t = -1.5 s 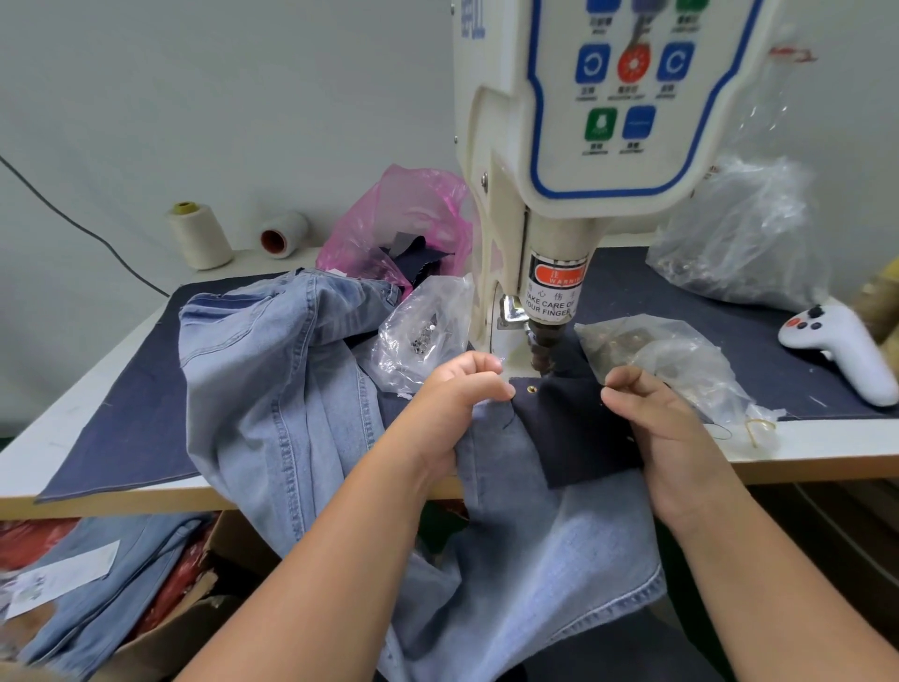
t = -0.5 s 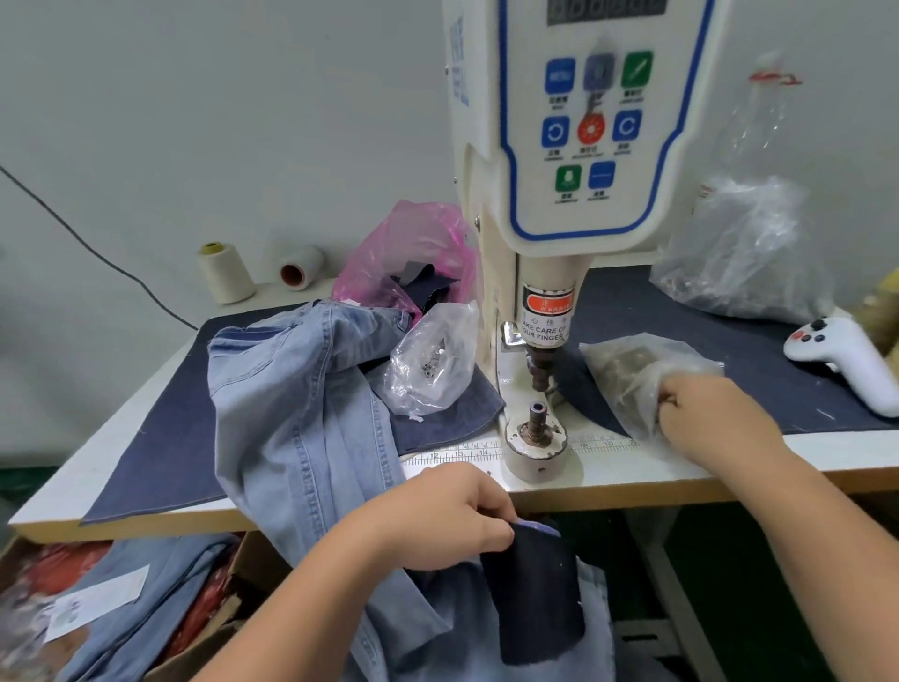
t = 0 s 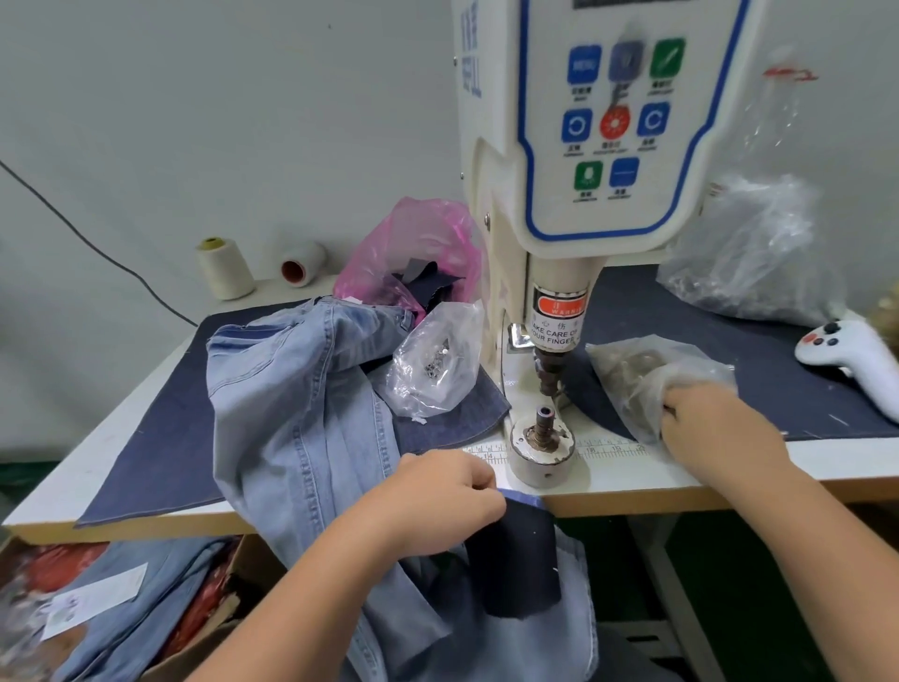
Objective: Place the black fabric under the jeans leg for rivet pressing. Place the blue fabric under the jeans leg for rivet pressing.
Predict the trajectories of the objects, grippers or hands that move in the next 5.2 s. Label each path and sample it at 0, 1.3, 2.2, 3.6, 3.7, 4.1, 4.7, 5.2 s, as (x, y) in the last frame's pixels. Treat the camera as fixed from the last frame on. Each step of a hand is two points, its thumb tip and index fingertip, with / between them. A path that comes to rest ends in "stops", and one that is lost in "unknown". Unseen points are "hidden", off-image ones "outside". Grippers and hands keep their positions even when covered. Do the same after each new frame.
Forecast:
light blue jeans: (330, 457) (314, 447) (314, 447) (314, 447) (314, 447) (314, 447) (314, 447) (303, 451)
left hand: (486, 499)/(471, 517) (440, 358)/(434, 370) (453, 370)/(457, 380) (525, 415)/(537, 398) (516, 416)/(529, 400) (492, 425)/(510, 409) (428, 465)/(461, 444) (416, 509)/(405, 500)
right hand: (660, 412)/(658, 418) (665, 393)/(661, 405) (558, 399)/(557, 387) (558, 401)/(552, 390) (554, 401)/(547, 391) (547, 396)/(560, 371) (566, 424)/(561, 382) (570, 430)/(564, 393)

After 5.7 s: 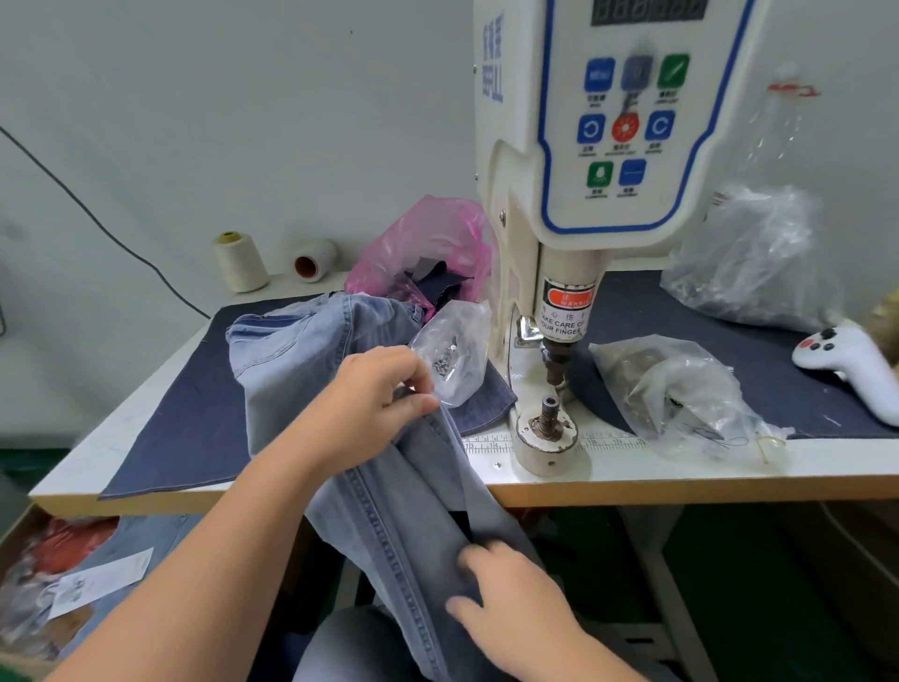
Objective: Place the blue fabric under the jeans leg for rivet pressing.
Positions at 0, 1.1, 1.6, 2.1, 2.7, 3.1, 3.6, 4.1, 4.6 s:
light blue jeans: (377, 478) (424, 463) (442, 451) (433, 516) (429, 455) (425, 458) (436, 530) (441, 535) (437, 528)
black fabric piece: hidden hidden hidden hidden (556, 580) (592, 503) (639, 448) (626, 442) (601, 507)
left hand: (435, 403)/(424, 405) (457, 355)/(449, 363) (423, 365)/(453, 307) (574, 475)/(565, 417) (412, 331)/(447, 334) (383, 341)/(400, 308) (575, 465)/(570, 414) (577, 450)/(548, 441) (512, 442)/(504, 442)
right hand: (440, 597)/(453, 561) (528, 458)/(501, 446) (568, 462)/(586, 487) (568, 431)/(590, 438) (548, 549)/(556, 491) (593, 478)/(590, 446) (601, 435)/(593, 384) (606, 454)/(605, 385) (604, 506)/(591, 485)

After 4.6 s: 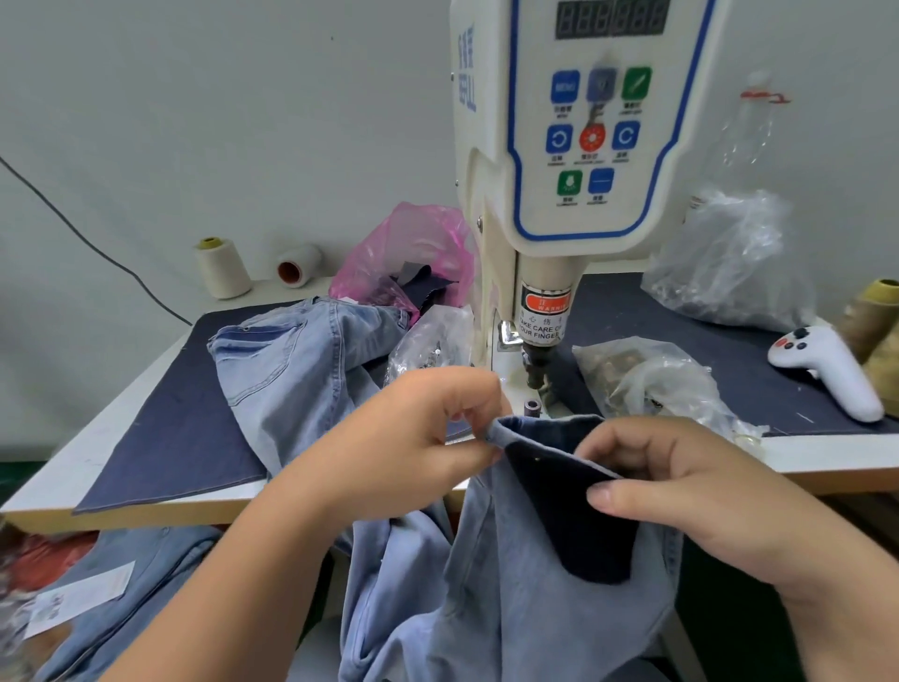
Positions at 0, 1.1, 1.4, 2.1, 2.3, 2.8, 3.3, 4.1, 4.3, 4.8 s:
light blue jeans: (414, 534) (406, 531) (411, 513) (420, 483) (420, 481) (420, 485) (419, 496) stops
black fabric piece: (579, 509) (527, 524) (532, 487) (512, 431) stops
left hand: (491, 446)/(483, 446) (534, 468)/(529, 478) (523, 447)/(497, 458) (493, 408)/(479, 414) (487, 412)/(473, 417) stops
right hand: (581, 508)/(569, 488) (583, 500)/(573, 500) (575, 455)/(575, 467) (549, 411)/(557, 423) stops

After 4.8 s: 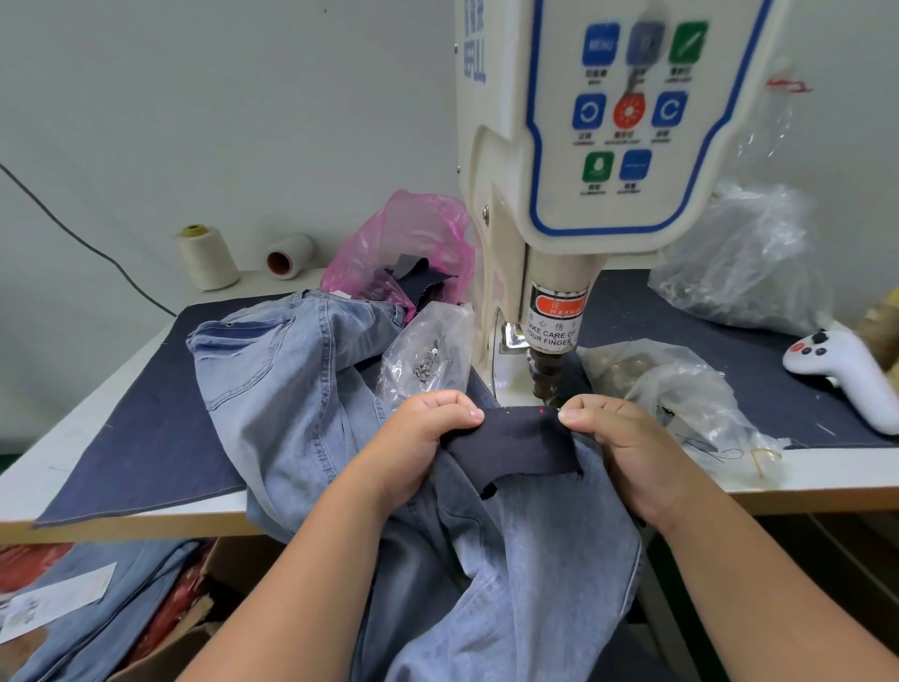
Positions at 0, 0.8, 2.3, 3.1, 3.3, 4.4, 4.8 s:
light blue jeans: (410, 513) (410, 513) (409, 513) (407, 521) (410, 552) (383, 529) (330, 389)
black fabric piece: (515, 444) (516, 445) (515, 444) (513, 455) (513, 502) (470, 414) (541, 625)
left hand: (484, 420)/(476, 431) (483, 419)/(476, 429) (484, 419)/(478, 429) (485, 421)/(475, 435) (527, 457)/(510, 476) (430, 459)/(440, 410) (424, 438)/(425, 438)
right hand: (559, 420)/(564, 433) (555, 423)/(562, 433) (560, 420)/(563, 433) (566, 430)/(564, 446) (580, 472)/(579, 491) (632, 494)/(641, 474) (619, 560)/(590, 505)

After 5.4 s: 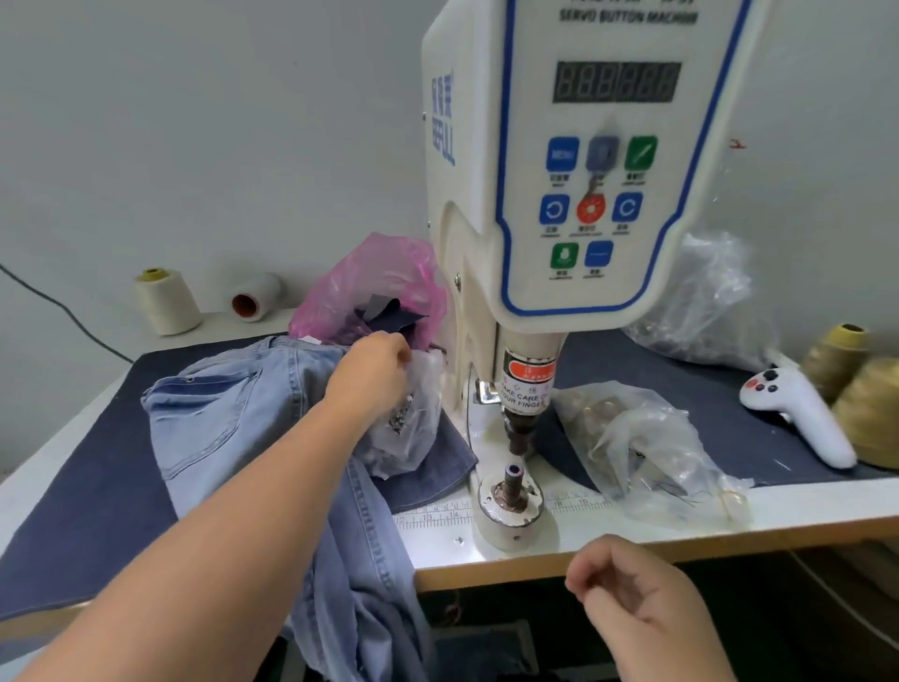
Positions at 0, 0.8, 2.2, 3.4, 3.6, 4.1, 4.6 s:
left hand: (390, 358)/(404, 356) (400, 415)/(404, 421) (401, 404)/(409, 394) (475, 450)/(473, 410) (488, 455)/(475, 406) (502, 470)/(499, 425) (502, 473)/(507, 432)
right hand: (584, 609)/(557, 594) (660, 468)/(626, 460) (640, 464)/(638, 486) (641, 462)/(635, 483) (640, 462)/(636, 483) stops

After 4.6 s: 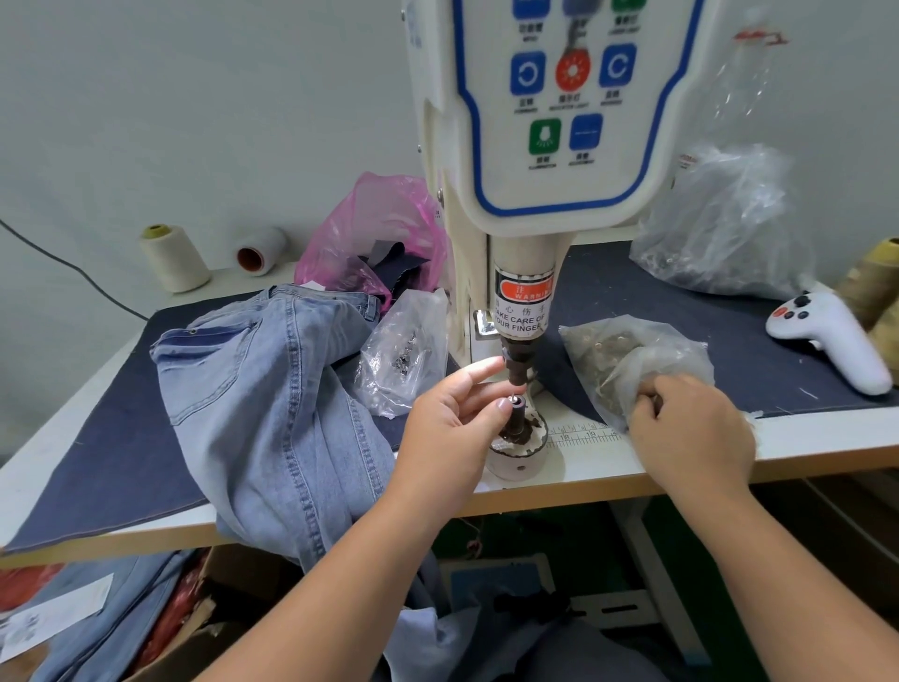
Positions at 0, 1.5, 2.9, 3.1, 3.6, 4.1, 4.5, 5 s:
left hand: (504, 406)/(508, 363) (453, 388)/(465, 382) (418, 380)/(428, 378) (418, 380)/(428, 378) (418, 380)/(429, 378) (419, 379)/(429, 377) (418, 382)/(425, 372) (376, 553)/(407, 523)
right hand: (657, 396)/(653, 420) (646, 398)/(641, 410) (608, 368)/(601, 395) (538, 388)/(533, 413) (523, 389)/(525, 405) (519, 392)/(516, 405) (524, 415)/(504, 398) (502, 487)/(486, 487)

